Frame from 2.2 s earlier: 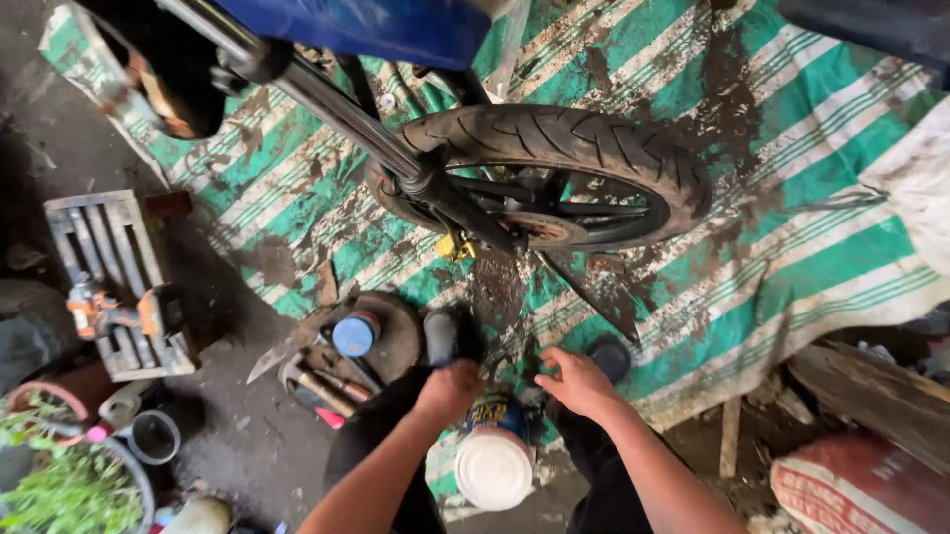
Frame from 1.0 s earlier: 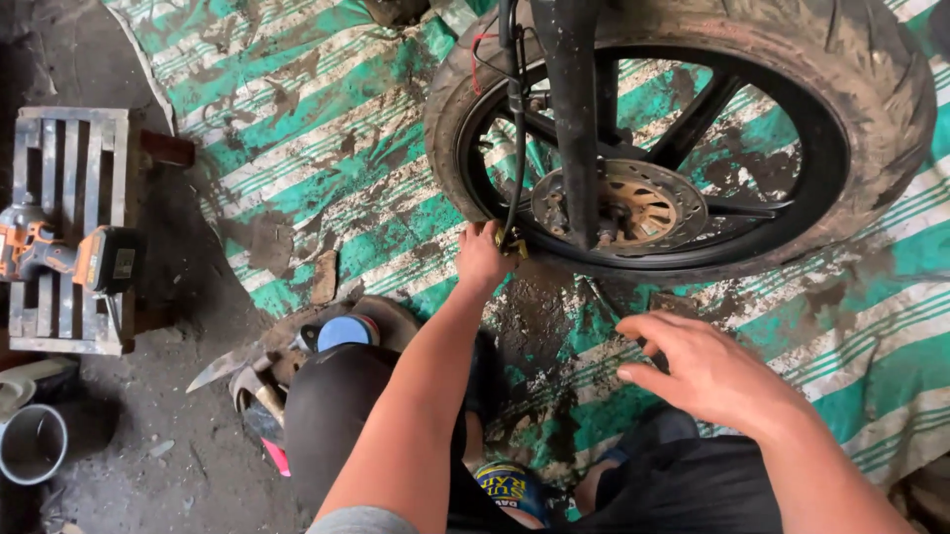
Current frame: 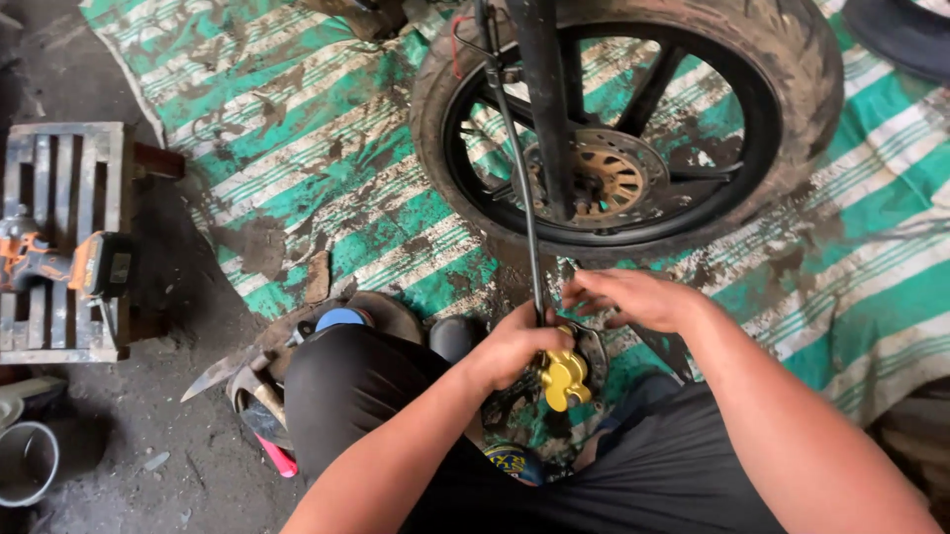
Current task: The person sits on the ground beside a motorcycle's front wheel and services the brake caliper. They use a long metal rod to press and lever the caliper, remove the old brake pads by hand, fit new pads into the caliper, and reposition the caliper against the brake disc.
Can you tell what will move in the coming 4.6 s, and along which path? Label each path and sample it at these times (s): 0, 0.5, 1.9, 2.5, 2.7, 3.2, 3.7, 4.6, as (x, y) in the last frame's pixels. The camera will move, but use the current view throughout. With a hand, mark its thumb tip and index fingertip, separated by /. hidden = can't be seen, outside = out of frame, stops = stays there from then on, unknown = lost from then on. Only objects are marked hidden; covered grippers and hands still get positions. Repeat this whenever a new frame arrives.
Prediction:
yellow brake caliper: (563, 377) (540, 352) (593, 346) (579, 346) (566, 346) (518, 324) (583, 347) (516, 277)
small silver Allen key: (597, 343) (599, 382) (645, 305) hidden hidden hidden hidden hidden
left hand: (575, 342)/(558, 326) (514, 289)/(556, 313) (559, 301)/(575, 324) (565, 297)/(569, 306) (558, 297)/(560, 311) (556, 293)/(551, 298) (571, 293)/(570, 314) (512, 248)/(497, 258)
right hand: (580, 269)/(568, 290) (621, 376)/(595, 345) (649, 316)/(629, 301) (622, 329)/(625, 312) (631, 317)/(626, 314) (632, 311)/(621, 310) (639, 322)/(619, 306) (664, 286)/(645, 280)

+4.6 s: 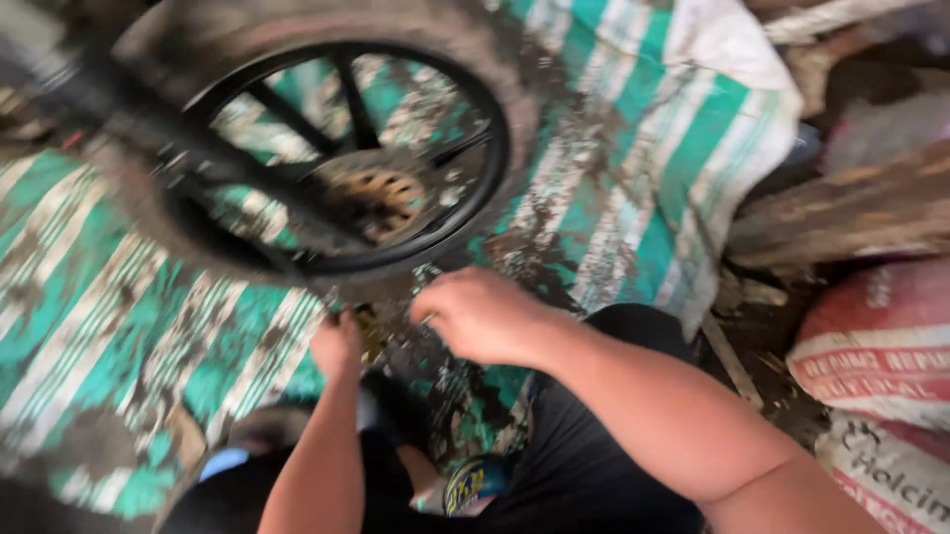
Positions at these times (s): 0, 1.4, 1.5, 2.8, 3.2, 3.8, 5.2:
yellow brake caliper: (367, 334) (508, 222) stops
small silver Allen key: hidden (481, 388) (501, 415) hidden hidden hidden hidden
left hand: (347, 310)/(343, 323) (493, 358)/(500, 360) (515, 377)/(521, 376) unknown
right hand: (438, 322)/(423, 323) (512, 383)/(506, 373) (532, 387)/(522, 384) unknown

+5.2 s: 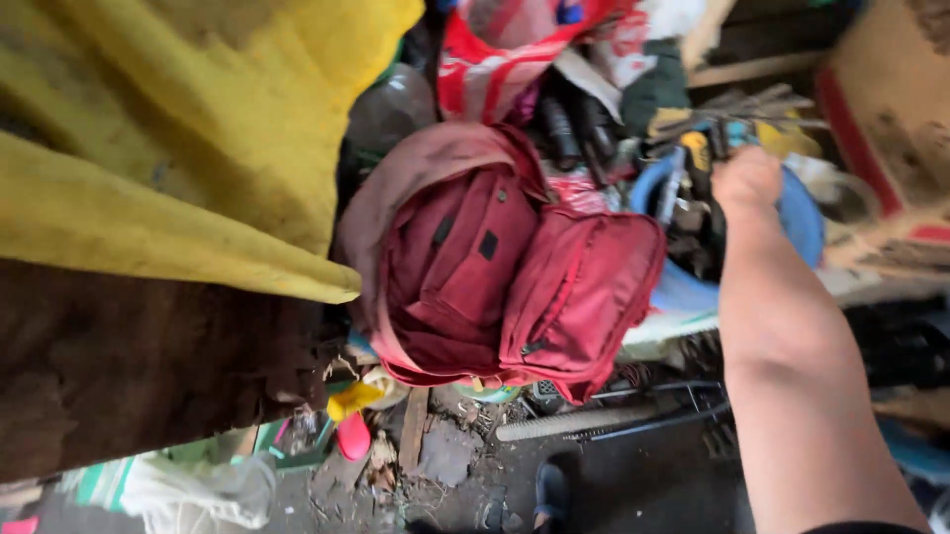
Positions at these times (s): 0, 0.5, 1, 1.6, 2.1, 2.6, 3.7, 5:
rusty T-handle socket wrench: hidden hidden hidden hidden outside hidden (717, 355) (717, 355)
bunch of T-handle wrenches: (735, 113) (735, 113) (735, 113) (735, 113) (735, 113) (735, 113) (720, 72) (946, 103)

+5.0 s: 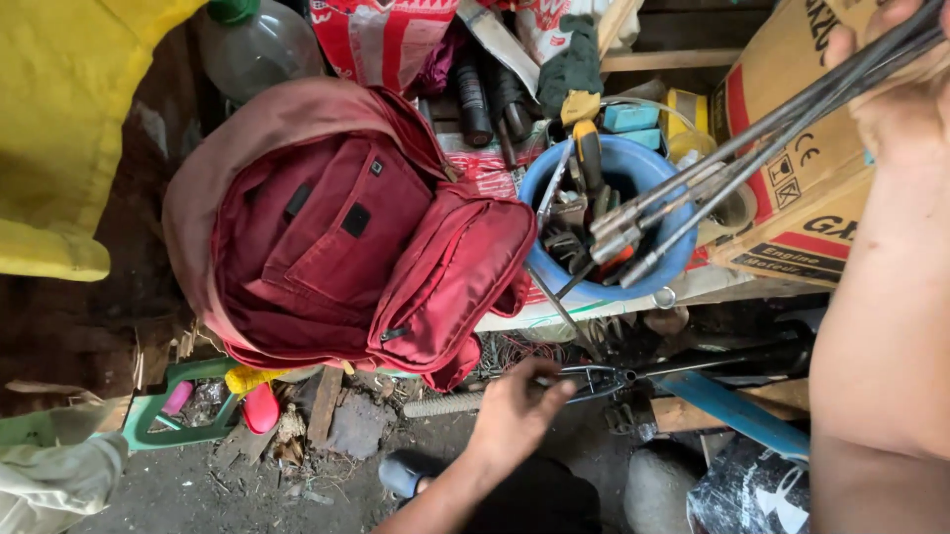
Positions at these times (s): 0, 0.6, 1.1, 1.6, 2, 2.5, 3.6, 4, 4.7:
bunch of T-handle wrenches: (772, 131) (651, 163) (662, 175) (806, 127) (765, 129) hidden hidden hidden hidden
long dark T-handle socket wrench: (750, 171) (645, 197) (520, 179) (452, 285) (470, 325) outside outside outside outside
left hand: (566, 387)/(555, 373) (593, 336)/(586, 352) (488, 314)/(510, 339) (406, 459)/(427, 487) (416, 520)/outside outside outside outside outside
right hand: outside (734, 58)/(714, 34) (686, 89)/(684, 60) (844, 44)/(848, 16) (757, 125)/(763, 111) (763, 246)/(727, 218) outside outside outside

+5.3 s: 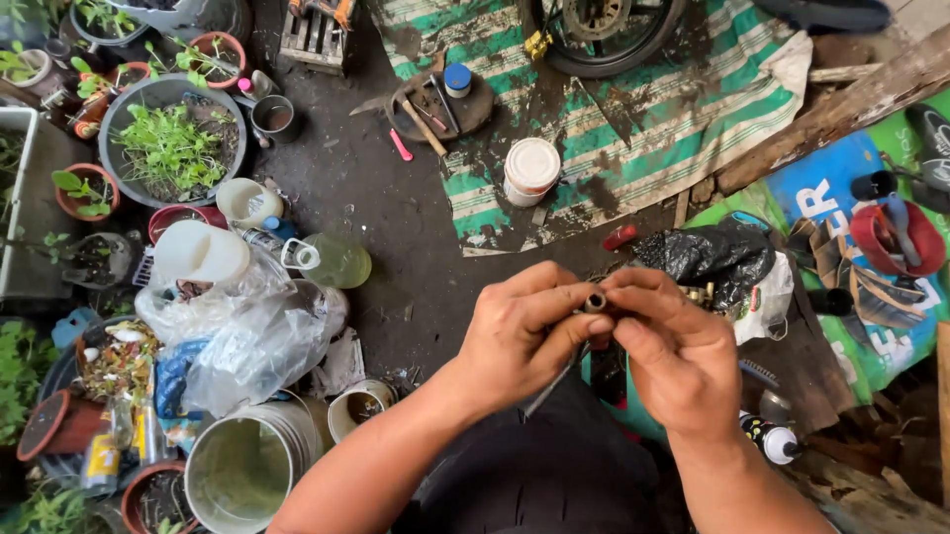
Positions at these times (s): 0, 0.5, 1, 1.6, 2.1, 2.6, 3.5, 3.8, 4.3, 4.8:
long dark T-handle socket wrench: (585, 326) (542, 179) (512, 31) outside outside (504, 50) (664, 45) (717, 17) outside (668, 54)
left hand: (606, 317)/(608, 301) (538, 179)/(551, 166) (507, 27)/(515, 29) outside outside outside outside outside outside (577, 73)/(569, 74)
right hand: (621, 330)/(615, 297) (558, 212)/(558, 179) (526, 33)/(522, 27) outside outside (514, 109)/(515, 130) (650, 91)/(636, 103) (658, 44)/(649, 45) (632, 22)/(636, 14) (658, 54)/(654, 56)

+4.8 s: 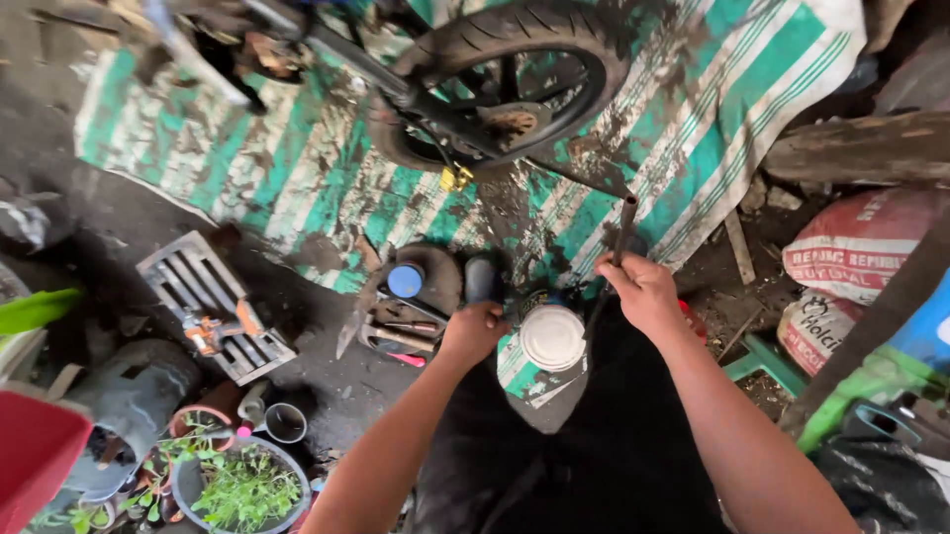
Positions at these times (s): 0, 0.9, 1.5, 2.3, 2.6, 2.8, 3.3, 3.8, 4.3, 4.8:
yellow brake caliper: (454, 177) (454, 177) (454, 177) (454, 177) (454, 177) (454, 177) (454, 177) (454, 177) (429, 154) (469, 179)
small silver Allen key: hidden hidden hidden (462, 196) (452, 211) (450, 223) (532, 234) (561, 219) (578, 214) (580, 203)
long dark T-handle socket wrench: (616, 255) (600, 215) (580, 156) (556, 181) (532, 206) (539, 206) (558, 209) (574, 183) (579, 176) (582, 170)
plastic bucket with white lid: (549, 332) (546, 333) (578, 348) (561, 341) stops
left hand: (509, 327)/(497, 313) (541, 341)/(545, 312) (519, 378)/(515, 362) (462, 204)/(457, 187) (439, 208)/(433, 196) (441, 212)/(441, 202) (530, 231)/(525, 225) (479, 191)/(473, 198) (454, 163)/(413, 154) (484, 190)/(464, 181)
right hand: (602, 269)/(598, 267) (593, 227)/(588, 228) (589, 195)/(586, 197) (577, 201)/(576, 201) (561, 225)/(564, 223) (571, 228)/(574, 212) (547, 250)/(549, 231) (570, 229)/(565, 219) (587, 225)/(572, 207) (591, 213)/(575, 199)

